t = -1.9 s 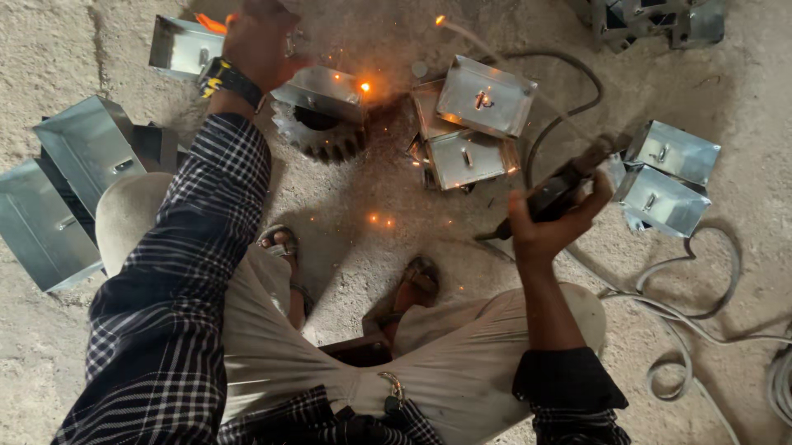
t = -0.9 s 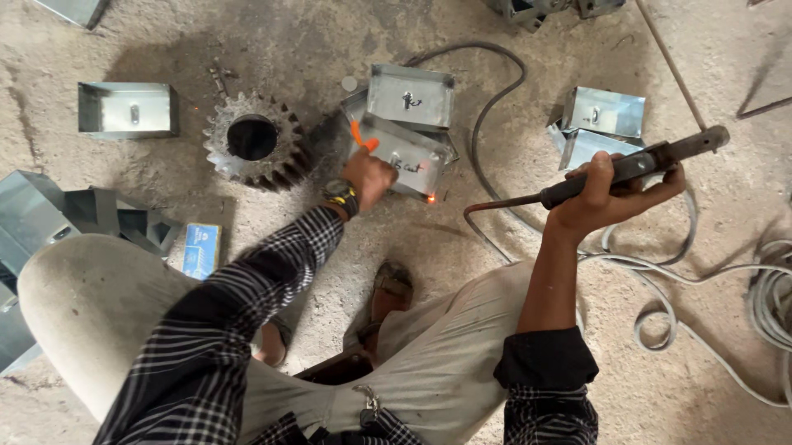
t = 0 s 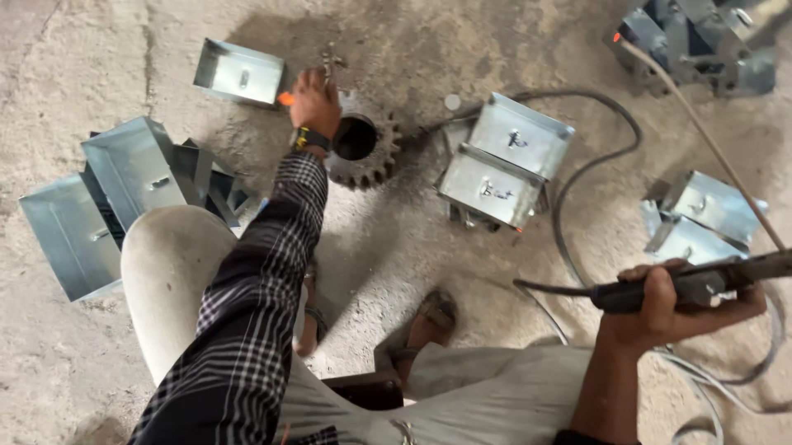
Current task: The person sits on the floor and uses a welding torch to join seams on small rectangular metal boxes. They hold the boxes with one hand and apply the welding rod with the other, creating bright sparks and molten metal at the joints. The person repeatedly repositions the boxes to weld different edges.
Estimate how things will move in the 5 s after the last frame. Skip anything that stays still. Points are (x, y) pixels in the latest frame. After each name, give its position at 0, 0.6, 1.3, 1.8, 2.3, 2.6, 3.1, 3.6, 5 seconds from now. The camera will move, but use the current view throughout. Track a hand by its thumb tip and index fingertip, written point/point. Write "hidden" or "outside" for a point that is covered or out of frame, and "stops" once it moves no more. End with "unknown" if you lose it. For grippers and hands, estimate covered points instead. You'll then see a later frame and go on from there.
black welding electrode holder with rod: (695, 284) (648, 242) (570, 255) (562, 275) (553, 282) (553, 284) (549, 277) (544, 274) (554, 269)
small rectangular metal box: (239, 73) (259, 93) (336, 92) (366, 131) (403, 153) stops
left hand: (332, 83)/(322, 72) (302, 133)/(285, 123) (377, 126)/(367, 138) (395, 178)/(386, 159) (273, 36)/(269, 38) outside outside/(243, 2) outside/(236, 14) (306, 39)/(305, 39)
right hand: (660, 273)/(744, 278) (603, 241)/(671, 234) (535, 252)/(601, 238) (529, 272)/(590, 250) (517, 281)/(584, 257) (517, 284)/(578, 257) (513, 279)/(572, 252) (511, 277)/(564, 251) (510, 278)/(576, 251)

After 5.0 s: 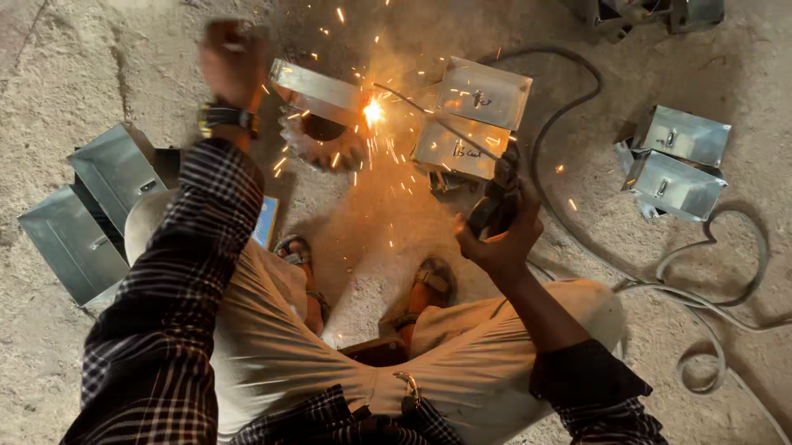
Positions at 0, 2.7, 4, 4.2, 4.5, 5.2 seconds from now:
black welding electrode holder with rod: (497, 198) (496, 202) (582, 190) (577, 191) (568, 194) (502, 200)
small rectangular metal box: (318, 93) (318, 93) (326, 32) (326, 66) (311, 73) (298, 91)
right hand: (460, 215)/(513, 176) (464, 213)/(515, 174) (544, 192)/(609, 176) (541, 194)/(602, 178) (532, 194)/(597, 174) (472, 205)/(528, 174)

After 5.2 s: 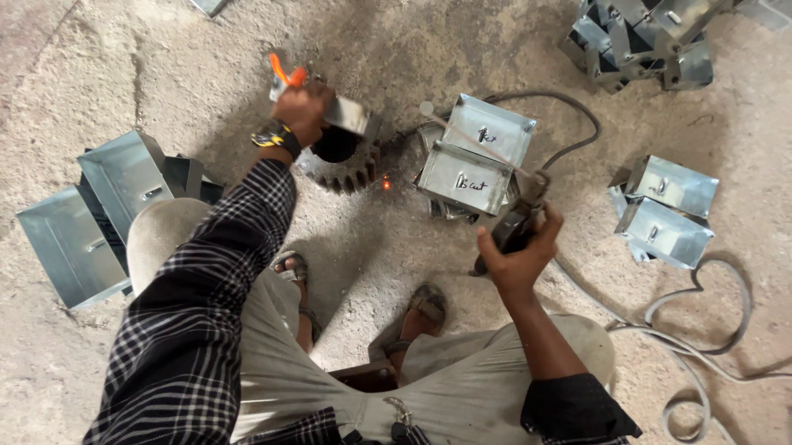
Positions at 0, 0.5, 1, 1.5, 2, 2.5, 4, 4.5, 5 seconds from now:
black welding electrode holder with rod: (514, 225) (558, 232) (542, 232) (532, 235) (508, 233) (497, 230) (488, 229) (485, 227) (501, 233)
small rectangular metal box: (327, 109) (322, 5) (327, 16) (319, 92) (337, 126) (341, 125) (331, 123) stops
left hand: (318, 106)/(328, 90) (284, 23)/outside (287, 52)/outside (320, 104)/(328, 72) (333, 126)/(344, 106) (327, 108)/(332, 97) unknown
right hand: (485, 227)/(540, 202) (530, 230)/(583, 215) (513, 232)/(566, 215) (502, 236)/(555, 214) (477, 239)/(528, 210) (467, 236)/(515, 205) (457, 237)/(508, 203) (455, 237)/(502, 203) (494, 222)/(514, 211)

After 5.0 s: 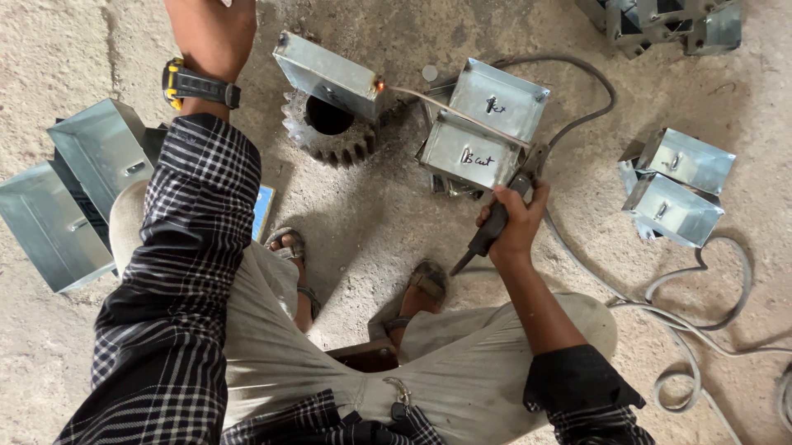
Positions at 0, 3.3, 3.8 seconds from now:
small rectangular metal box: (328, 77) (328, 77) (331, 96)
left hand: outside (307, 36)/(286, 10) (316, 102)/(317, 80)
right hand: (500, 190)/(522, 178) (472, 210)/(538, 180) (479, 208)/(542, 177)

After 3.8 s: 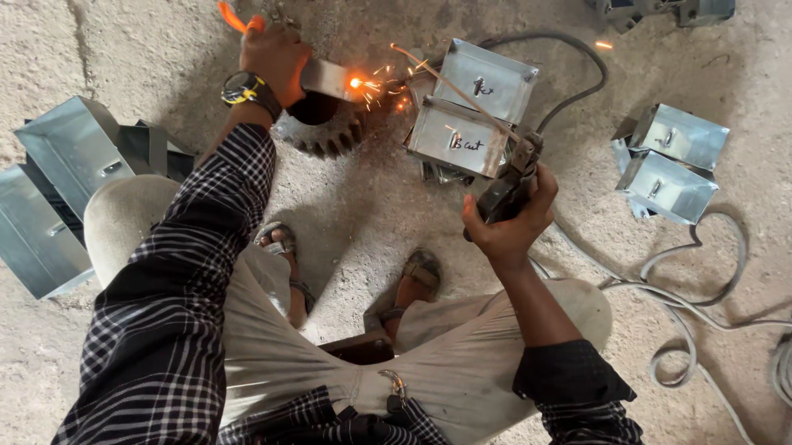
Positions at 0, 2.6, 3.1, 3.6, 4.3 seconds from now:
black welding electrode holder with rod: (507, 185) (489, 181) (483, 180) (492, 178) (494, 187)
small rectangular metal box: (316, 79) (304, 63) (304, 63) (304, 63) (299, 68)
right hand: (469, 194)/(533, 161) (455, 195)/(509, 156) (451, 194)/(503, 154) (455, 193)/(513, 155) (458, 195)/(518, 161)

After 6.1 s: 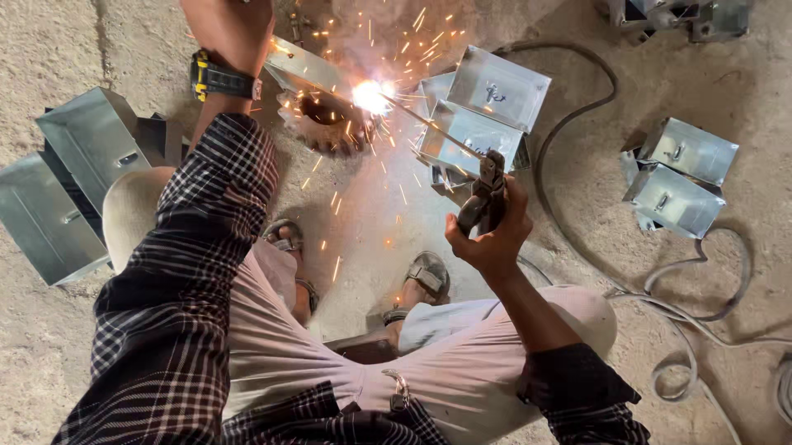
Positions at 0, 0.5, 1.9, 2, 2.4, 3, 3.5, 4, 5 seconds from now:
black welding electrode holder with rod: (483, 198) (514, 196) (712, 224) (712, 222) (666, 193) (504, 177) (502, 189) (502, 195) (492, 202)
small rectangular metal box: (316, 74) (316, 74) (483, 75) (488, 87) stops
rectangular metal box: (94, 143) (94, 143) (94, 143) (94, 143) (94, 143) (142, 145) (301, 66) (338, 71) (338, 71)
right hand: (452, 213)/(503, 175) (473, 210)/(538, 181) (682, 207)/(753, 220) (681, 206)/(753, 219) (634, 185)/(700, 182) (476, 181)/(531, 151) (470, 194)/(522, 165) (467, 199)/(521, 171) (459, 207)/(511, 176)

